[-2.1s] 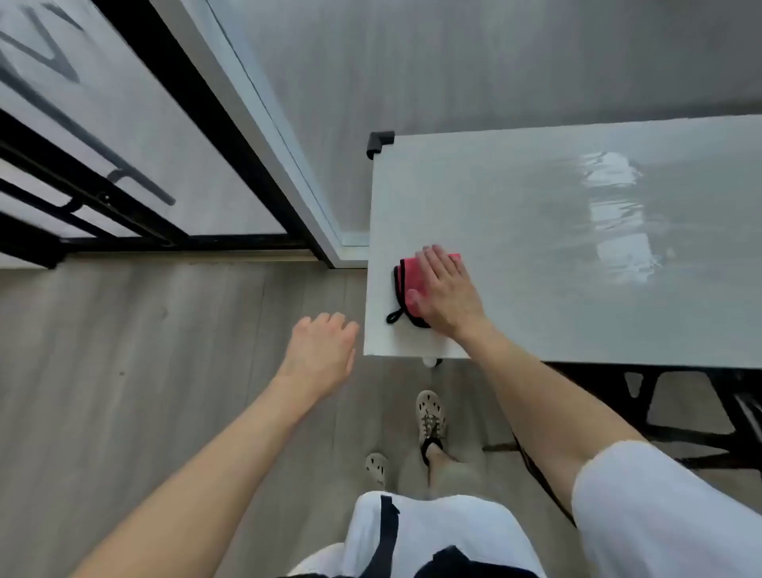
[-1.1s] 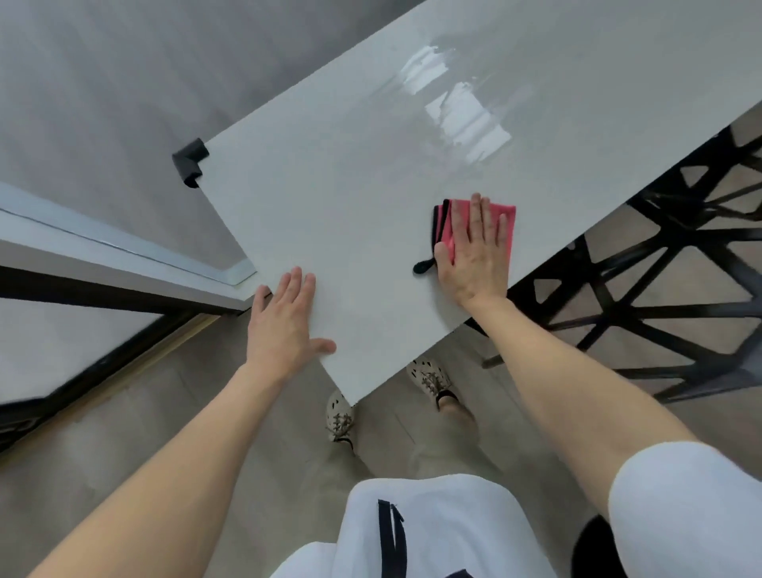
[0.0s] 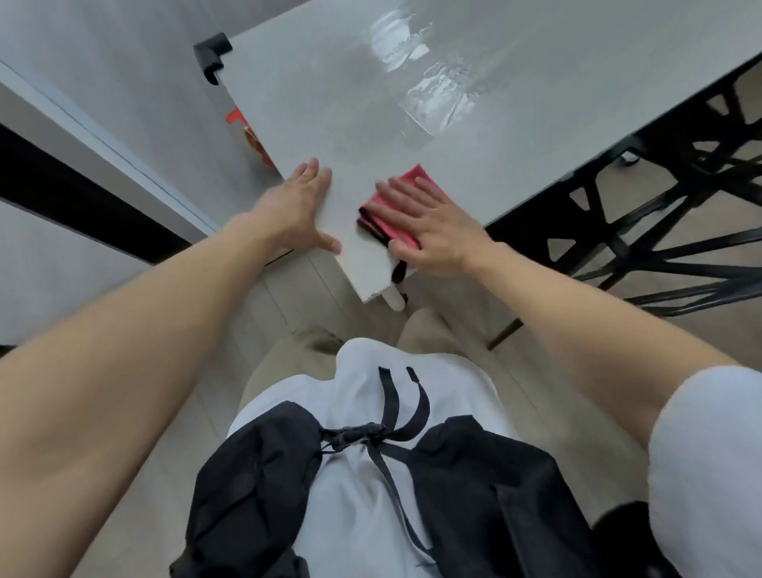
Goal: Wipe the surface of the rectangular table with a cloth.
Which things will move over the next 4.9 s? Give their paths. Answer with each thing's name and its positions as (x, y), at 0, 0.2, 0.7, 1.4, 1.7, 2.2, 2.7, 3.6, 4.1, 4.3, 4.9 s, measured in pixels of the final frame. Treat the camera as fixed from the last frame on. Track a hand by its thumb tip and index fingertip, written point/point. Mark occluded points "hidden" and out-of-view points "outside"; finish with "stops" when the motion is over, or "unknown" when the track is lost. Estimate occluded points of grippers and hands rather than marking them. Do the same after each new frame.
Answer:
pink cloth with black trim: (402, 212) (491, 161) (495, 151) (370, 201) (443, 77) (384, 88) (368, 73) (358, 40) (381, 13) (304, 34) (275, 47)
left hand: (344, 253)/(322, 162) (343, 250)/(323, 163) (347, 251)/(316, 160) (350, 252)/(294, 158) (347, 252)/(293, 155) (349, 252)/(297, 152) (350, 245)/(297, 148) (326, 185)/(283, 120) (312, 180)/(251, 94) (313, 182)/(253, 99) (317, 182)/(255, 101)
right hand: (391, 238)/(370, 197) (453, 158)/(476, 124) (462, 150)/(479, 109) (362, 233)/(332, 194) (411, 91)/(416, 52) (368, 108)/(348, 72) (359, 95)/(334, 60) (342, 61)/(321, 27) (357, 31)/outside (279, 42)/(286, 10) (257, 65)/(247, 29)

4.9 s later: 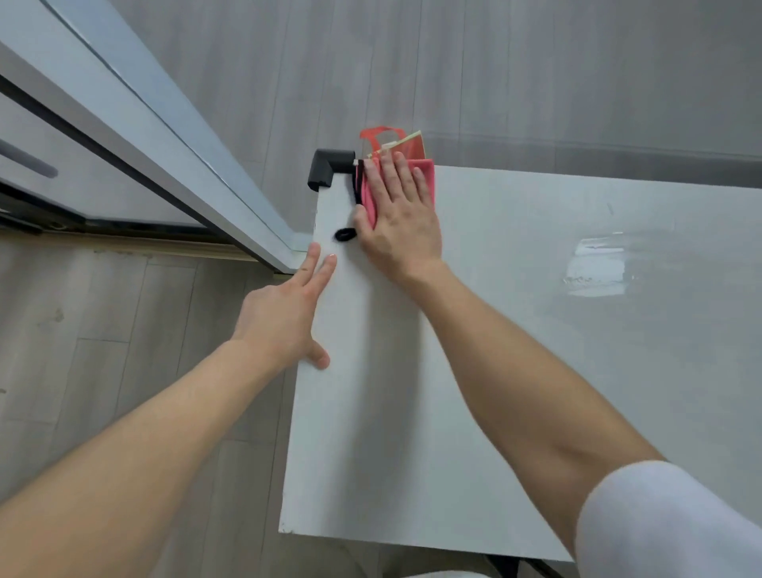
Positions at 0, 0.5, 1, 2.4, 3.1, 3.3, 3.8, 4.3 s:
pink cloth with black trim: (395, 194) (399, 210) (374, 207) (347, 248) (342, 332) (338, 334) (328, 355) (327, 349)
left hand: (333, 363)/(333, 246) (336, 359)/(333, 244) (297, 213)/(309, 143) (312, 191)/(337, 151) (321, 184)/(346, 161) (320, 183)/(346, 164) (321, 180)/(329, 167) (327, 181)/(326, 166)
right hand: (363, 206)/(382, 159) (369, 220)/(385, 172) (336, 207)/(357, 167) (317, 240)/(353, 205) (314, 313)/(361, 295) (322, 298)/(372, 299) (316, 319)/(364, 323) (311, 313)/(363, 317)

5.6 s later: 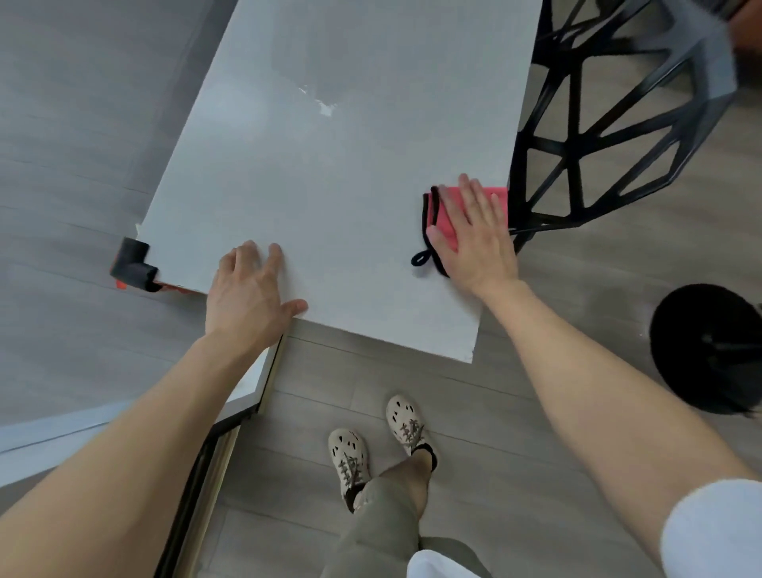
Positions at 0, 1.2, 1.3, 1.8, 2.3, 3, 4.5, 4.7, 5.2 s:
pink cloth with black trim: (466, 223) (469, 159) (408, 241) (400, 214) (339, 227) (262, 73) (247, 97) (289, 144) (314, 123)
left hand: (305, 298)/(271, 242) (350, 317)/(276, 267) (348, 317)/(272, 280) (383, 304)/(264, 270) (340, 285)/(274, 264) (300, 247)/(193, 198) (301, 254)/(196, 203) (311, 230)/(235, 197) (391, 222)/(281, 189)
right hand: (431, 225)/(449, 184) (428, 171)/(436, 127) (386, 271)/(365, 226) (391, 246)/(353, 214) (345, 259)/(298, 241) (248, 94)/(220, 63) (234, 123)/(202, 97) (312, 168)/(266, 169) (334, 145)/(292, 148)

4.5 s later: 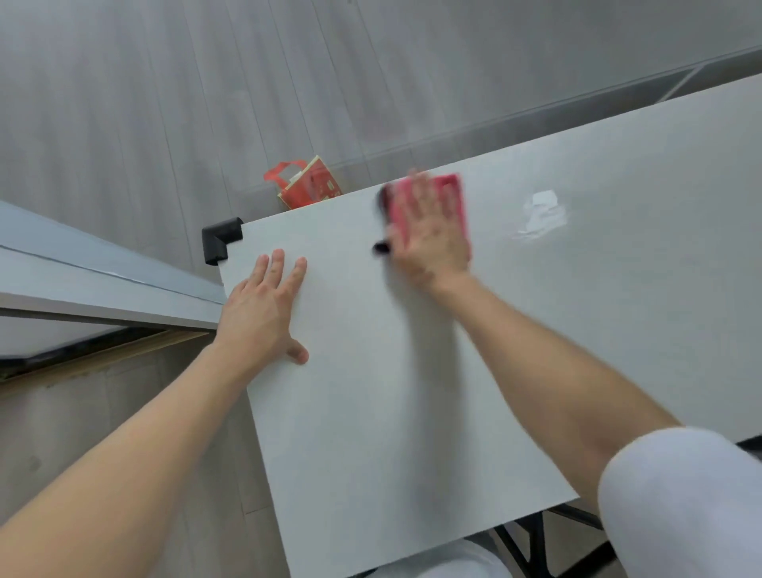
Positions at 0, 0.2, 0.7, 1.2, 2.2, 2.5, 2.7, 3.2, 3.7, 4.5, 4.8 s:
pink cloth with black trim: (425, 216) (404, 282) (441, 287) (477, 296) (575, 355) (488, 443) (566, 391) (560, 440) (550, 430) (374, 426) (358, 286)
left hand: (313, 359)/(299, 250) (337, 355)/(322, 277) (394, 419)/(353, 308) (395, 420)/(356, 309) (402, 497)/(376, 374) (404, 500)/(378, 374) (402, 502)/(378, 373) (394, 518)/(364, 412) (350, 547)/(318, 430) (355, 544)/(303, 428) (353, 541)/(303, 427)
right hand: (393, 224)/(399, 183) (397, 314)/(366, 281) (434, 317)/(404, 285) (465, 323)/(440, 287) (541, 353)/(557, 307) (471, 473)/(449, 428) (522, 384)/(552, 340) (515, 426)/(550, 385) (503, 422)/(533, 377) (374, 460)/(335, 431) (322, 313)/(315, 265)

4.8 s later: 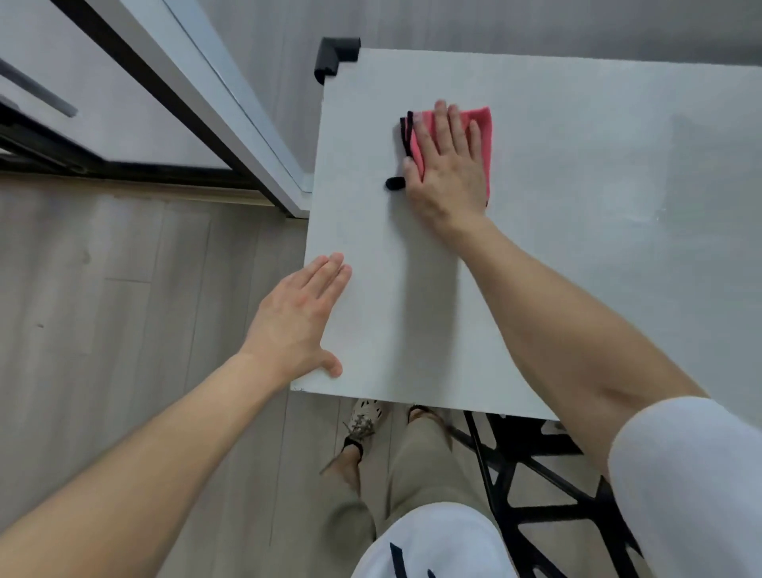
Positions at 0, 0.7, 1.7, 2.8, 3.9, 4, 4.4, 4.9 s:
pink cloth with black trim: (449, 150) (424, 299) (539, 374) (609, 343) (569, 298) (567, 296) outside outside
left hand: (354, 372)/(348, 256) (353, 374)/(349, 258) (395, 329)/(411, 294) (542, 335)/(577, 238) (525, 311)/(578, 210) (521, 313)/(575, 217) (533, 320)/(562, 240) (550, 347)/(566, 258)
right hand: (405, 162)/(416, 114) (406, 330)/(388, 279) (504, 376)/(530, 332) (605, 366)/(606, 359) (537, 291)/(568, 250) (533, 293)/(554, 249) (761, 360)/outside outside

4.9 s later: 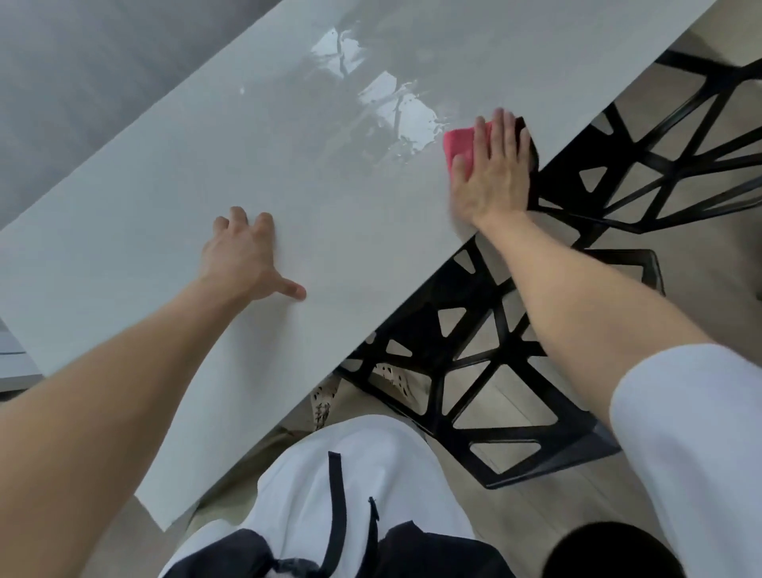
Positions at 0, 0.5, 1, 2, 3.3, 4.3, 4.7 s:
pink cloth with black trim: (488, 158) (442, 122) (398, 130) (312, 181) (222, 134) (186, 124) (178, 126)
left hand: (312, 301)/(267, 236) (312, 297)/(267, 220) (312, 296)/(267, 224) (228, 217)/(193, 145) (191, 207)/(125, 136) (192, 206)/(116, 130) (192, 207)/(116, 129)
right hand: (462, 148)/(488, 111) (423, 127)/(425, 90) (377, 142)/(374, 103) (292, 196)/(283, 156) (197, 151)/(185, 116) (170, 143)/(144, 115) (156, 145)/(140, 115)

